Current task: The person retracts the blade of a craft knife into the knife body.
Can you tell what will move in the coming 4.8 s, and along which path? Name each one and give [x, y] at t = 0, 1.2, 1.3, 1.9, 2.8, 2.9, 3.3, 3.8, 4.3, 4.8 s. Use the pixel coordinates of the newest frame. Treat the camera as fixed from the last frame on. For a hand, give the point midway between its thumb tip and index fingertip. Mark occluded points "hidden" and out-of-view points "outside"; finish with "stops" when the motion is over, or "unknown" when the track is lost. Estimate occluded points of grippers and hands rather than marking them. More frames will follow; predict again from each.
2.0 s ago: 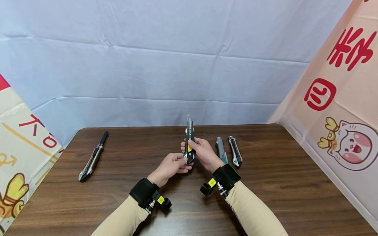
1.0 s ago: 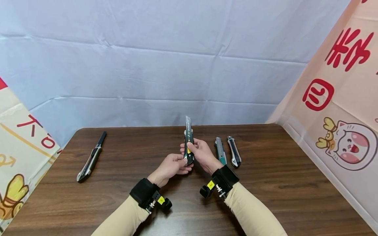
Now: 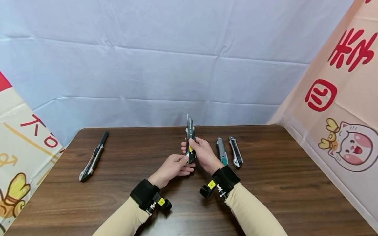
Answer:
right hand: [191, 139] [190, 143] [190, 143] [189, 144] [190, 143] [190, 143] [190, 143] [189, 143] [190, 141] [198, 145]

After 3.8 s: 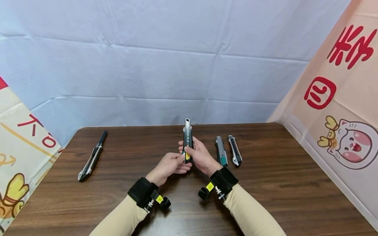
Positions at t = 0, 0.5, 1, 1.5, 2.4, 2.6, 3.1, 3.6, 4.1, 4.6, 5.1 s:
black craft knife with yellow slider: [188, 141] [188, 139] [195, 141] [204, 146] [204, 155] stops
large silver and black craft knife: [91, 162] [91, 162] [91, 162] [91, 162] [91, 162] [91, 162] [91, 162] [91, 162] [91, 160] [91, 161] [104, 156]
left hand: [191, 158] [193, 157] [198, 157] [207, 160] [202, 159] [199, 155] [177, 150] [139, 151] [106, 151] [100, 161] [113, 157]
right hand: [188, 142] [189, 140] [197, 144] [207, 147] [208, 158] [209, 157] [210, 145] [187, 148] [163, 154] stops

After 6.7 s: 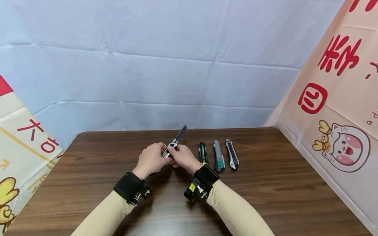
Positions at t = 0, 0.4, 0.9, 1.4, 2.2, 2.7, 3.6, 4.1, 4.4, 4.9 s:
large silver and black craft knife: [168, 155] [170, 157] [179, 159] stops
left hand: [174, 154] [175, 152] [181, 167] [184, 170] stops
right hand: [173, 150] [177, 149] [184, 149] [186, 149] [183, 144] stops

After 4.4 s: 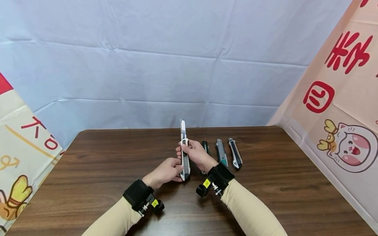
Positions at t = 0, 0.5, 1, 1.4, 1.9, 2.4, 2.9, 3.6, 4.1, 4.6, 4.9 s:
large silver and black craft knife: [185, 157] [185, 157] [184, 153] [184, 152] [184, 153] [185, 153] [184, 153] [184, 152] [184, 152] [184, 151] [183, 149]

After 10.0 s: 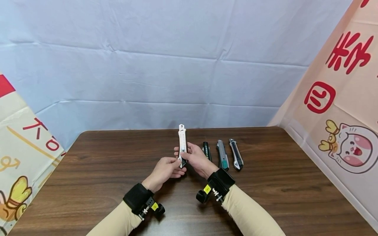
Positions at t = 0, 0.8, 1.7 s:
large silver and black craft knife: [183, 147] [187, 150] [186, 160]
right hand: [184, 147] [190, 153] [190, 163]

